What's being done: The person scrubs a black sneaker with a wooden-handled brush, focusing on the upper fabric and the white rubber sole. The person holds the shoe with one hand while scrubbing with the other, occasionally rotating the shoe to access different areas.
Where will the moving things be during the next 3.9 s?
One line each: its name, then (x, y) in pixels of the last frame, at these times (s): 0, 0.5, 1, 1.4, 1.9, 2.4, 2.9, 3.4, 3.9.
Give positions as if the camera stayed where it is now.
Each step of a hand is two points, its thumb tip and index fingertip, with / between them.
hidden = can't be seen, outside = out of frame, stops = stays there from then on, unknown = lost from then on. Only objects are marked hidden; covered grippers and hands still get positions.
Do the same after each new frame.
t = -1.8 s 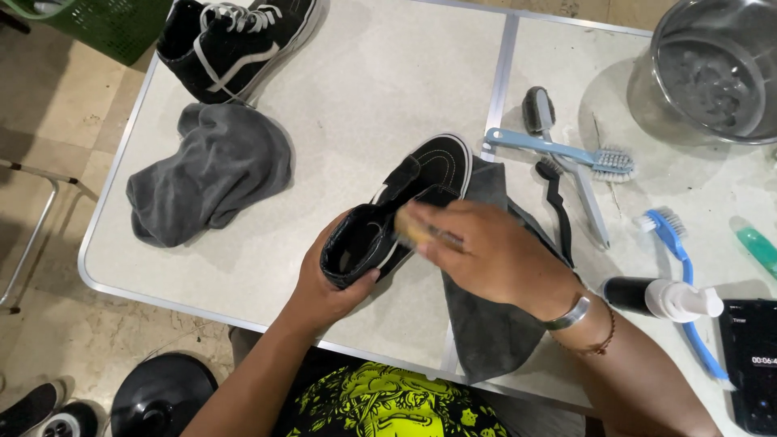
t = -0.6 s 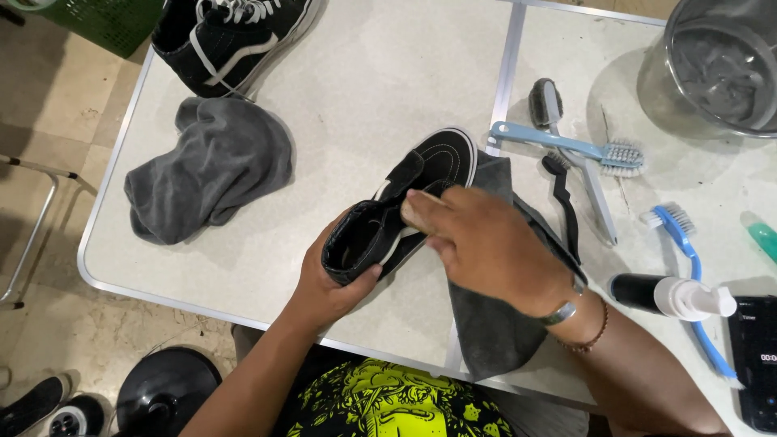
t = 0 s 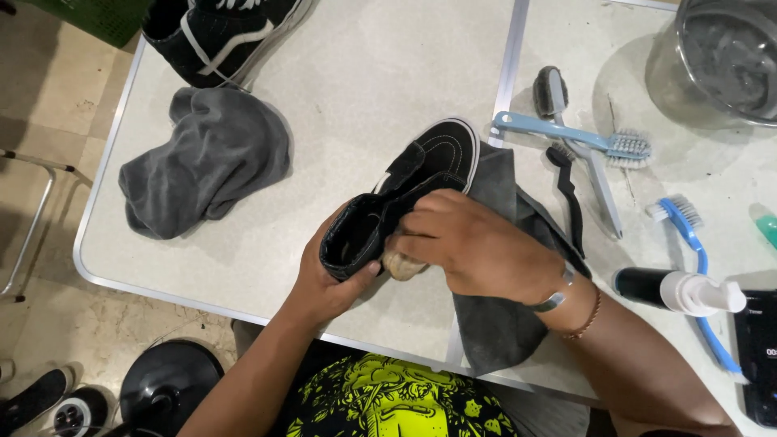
wooden brush with white bristles: (409, 251) (405, 276) (410, 246) (406, 243) (388, 274) (395, 255) (388, 274) (396, 253) (399, 243)
left hand: (377, 264)/(362, 203) (377, 269)/(373, 216) (370, 266)/(367, 206) (372, 268)/(370, 209) (367, 270)/(369, 219) (367, 268)/(369, 229) (368, 267)/(371, 227) (370, 263)/(367, 224) (370, 259)/(364, 218)
right hand: (423, 243)/(396, 248) (416, 275)/(389, 275) (423, 254)/(397, 243) (410, 244)/(394, 236) (398, 274)/(371, 270) (408, 248)/(377, 245) (400, 272)/(373, 270) (406, 247)/(378, 241) (407, 237)/(381, 228)

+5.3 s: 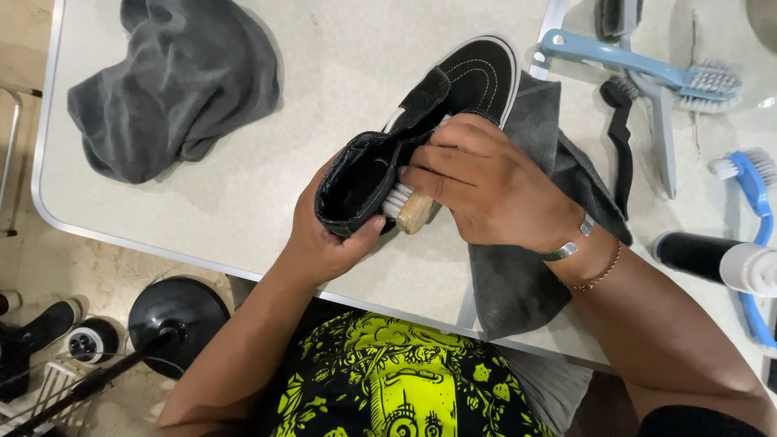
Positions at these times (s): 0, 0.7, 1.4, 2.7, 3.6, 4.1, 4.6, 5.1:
black high-top sneaker without laces: (407, 136) (411, 136) (410, 134) (403, 141) (417, 134) (419, 142) (449, 163) (399, 123)
wooden brush with white bristles: (420, 194) (421, 198) (419, 196) (422, 200) (424, 215) (437, 226) (470, 227) (472, 154)
left hand: (382, 217)/(366, 149) (385, 221)/(364, 147) (385, 219)/(362, 148) (386, 224)/(362, 148) (384, 226)/(366, 153) (381, 222)/(371, 179) (410, 222)/(410, 188) (364, 179)/(362, 142)
right hand: (435, 168)/(401, 177) (436, 176)/(404, 177) (437, 177)/(403, 177) (439, 179)/(412, 180) (440, 189)/(411, 192) (476, 205)/(415, 215) (508, 235)/(461, 232) (488, 145)/(477, 142)

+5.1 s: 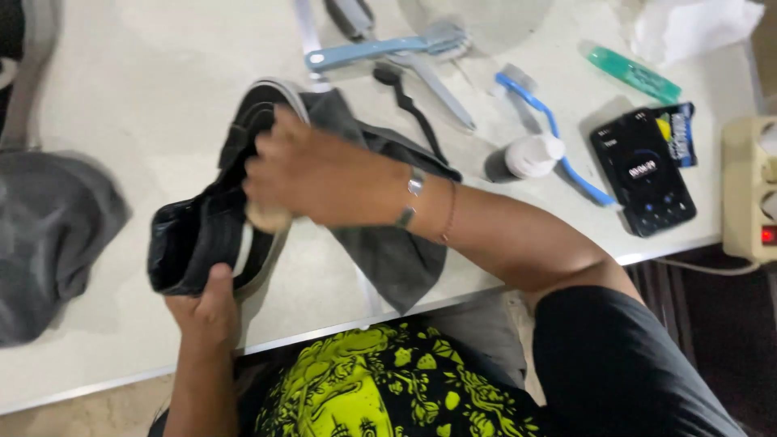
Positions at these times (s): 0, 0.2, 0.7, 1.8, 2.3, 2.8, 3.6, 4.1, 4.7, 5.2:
black high-top sneaker without laces: (228, 200) (210, 203) (246, 203) (246, 210) (243, 208) (245, 207) (244, 206) (243, 206) (248, 207) (249, 207)
wooden brush with white bristles: (270, 200) (255, 187) (262, 154) (268, 131) (268, 134) (277, 112) (267, 161) (268, 157) (260, 168) (262, 167)
left hand: (224, 256)/(207, 230) (217, 258)/(192, 232) (247, 259)/(236, 237) (251, 257)/(240, 237) (253, 258)/(240, 234) (253, 260)/(240, 238) (256, 260)/(239, 239) (253, 261)/(235, 238) (253, 261)/(225, 226) (256, 260)/(230, 228)
right hand: (278, 188)/(267, 191) (266, 173)/(252, 175) (269, 184)/(256, 130) (263, 157)/(259, 136) (262, 160)/(259, 134) (270, 146)/(253, 111) (269, 173)/(246, 142) (276, 190)/(257, 145) (270, 191)/(254, 158) (276, 186)/(245, 153)

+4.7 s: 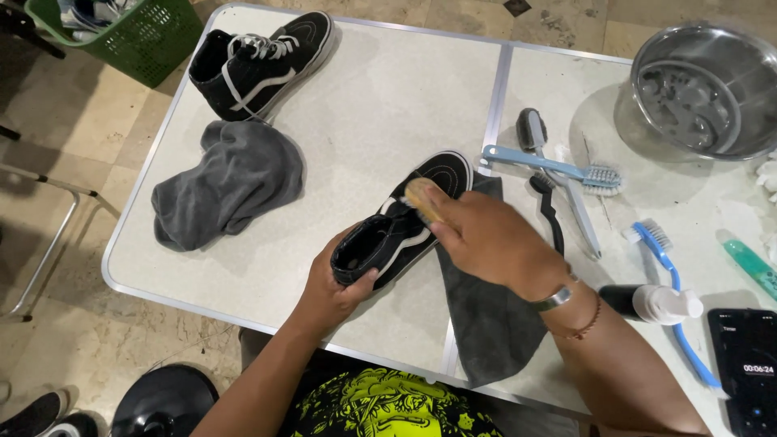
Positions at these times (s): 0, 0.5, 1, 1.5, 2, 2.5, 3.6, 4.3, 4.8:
wooden brush with white bristles: (429, 204) (430, 204) (425, 186) (415, 197) (416, 197) (416, 199) (414, 199) (433, 175) (419, 201)
right hand: (431, 225)/(424, 194) (434, 223)/(421, 187) (429, 210)/(424, 180) (427, 220)/(412, 189) (426, 219)/(413, 187) (425, 217)/(415, 191) (424, 216)/(412, 189) (437, 203)/(431, 172) (428, 214)/(415, 185)

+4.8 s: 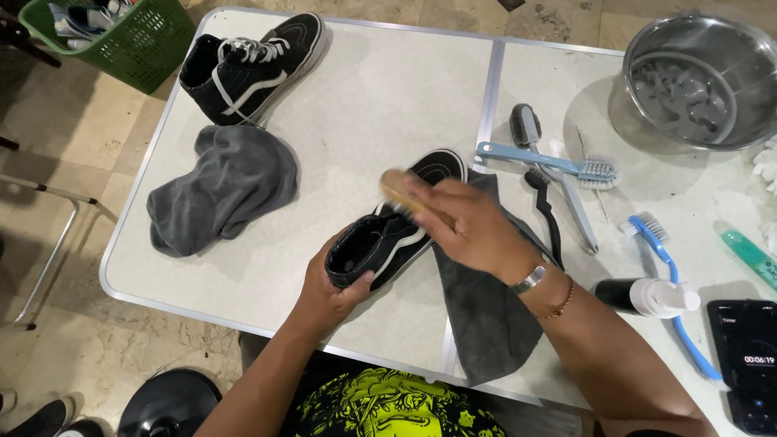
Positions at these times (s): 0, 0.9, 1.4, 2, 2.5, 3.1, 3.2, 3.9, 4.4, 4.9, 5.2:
wooden brush with white bristles: (414, 200) (428, 174) (400, 223) (405, 203) (457, 156) (427, 176) (456, 156) (423, 184) (401, 227) (430, 175) (406, 223)
right hand: (423, 213)/(409, 184) (432, 202)/(423, 171) (417, 228)/(397, 202) (415, 223)/(403, 197) (447, 183)/(445, 151) (430, 207)/(423, 178) (447, 185)/(446, 153) (426, 204)/(416, 175) (416, 233)/(395, 208) (426, 203)/(423, 168) (422, 221)/(393, 204)

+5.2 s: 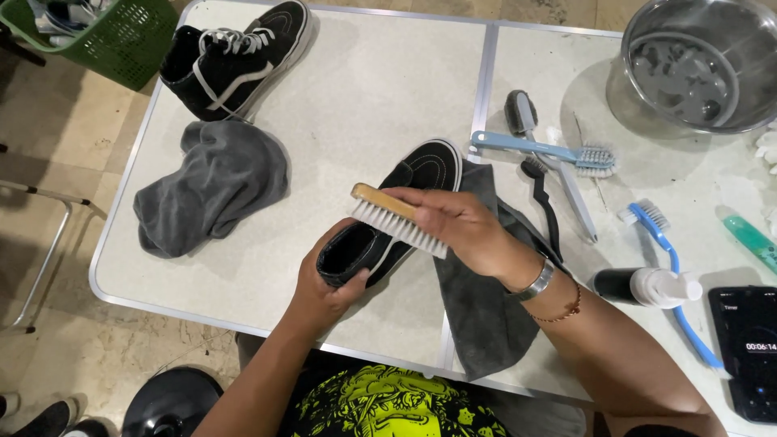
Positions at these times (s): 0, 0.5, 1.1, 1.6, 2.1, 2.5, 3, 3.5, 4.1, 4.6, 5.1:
wooden brush with white bristles: (399, 217) (423, 171) (446, 153) (401, 203) (393, 211) (444, 151) (406, 186) (391, 217) (415, 176) (433, 159) (417, 175)
right hand: (415, 215)/(385, 198) (421, 201)/(414, 166) (433, 180)/(432, 144) (413, 208)/(399, 183) (410, 217)/(389, 194) (433, 183)/(433, 147) (416, 208)/(402, 179) (406, 218)/(385, 193) (414, 207)/(403, 171) (426, 187)/(422, 154) (417, 201)/(410, 174)

